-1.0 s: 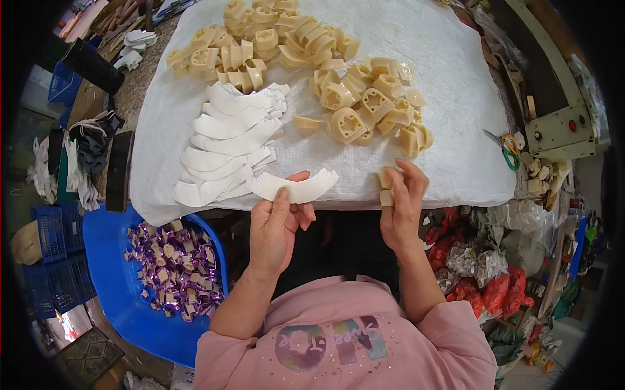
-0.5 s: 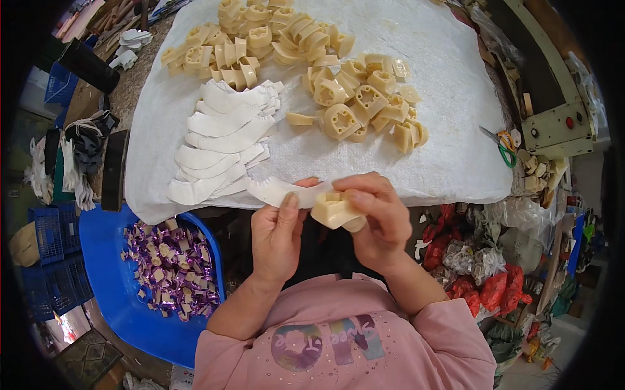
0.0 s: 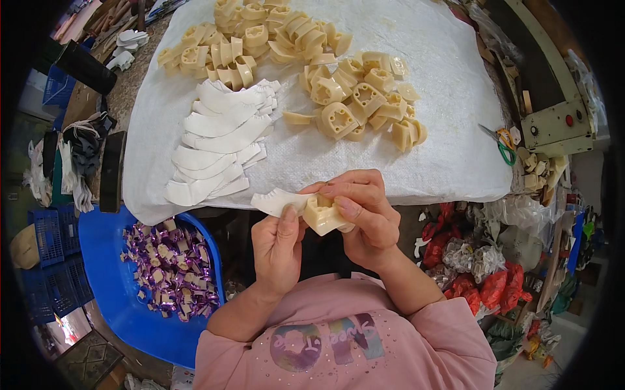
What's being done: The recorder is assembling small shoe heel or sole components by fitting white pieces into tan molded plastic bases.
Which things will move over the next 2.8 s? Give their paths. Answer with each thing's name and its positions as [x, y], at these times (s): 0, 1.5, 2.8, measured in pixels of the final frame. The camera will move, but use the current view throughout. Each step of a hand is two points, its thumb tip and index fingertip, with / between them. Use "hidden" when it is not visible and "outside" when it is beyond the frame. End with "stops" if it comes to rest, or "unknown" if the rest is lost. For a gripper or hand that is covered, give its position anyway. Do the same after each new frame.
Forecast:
white curved strip: [288, 202] [312, 215] hidden
left hand: [287, 210]/[313, 190] [317, 214]/[307, 211] [318, 231]/[319, 231]
right hand: [330, 209]/[334, 202] [328, 223]/[316, 214] [353, 216]/[333, 207]

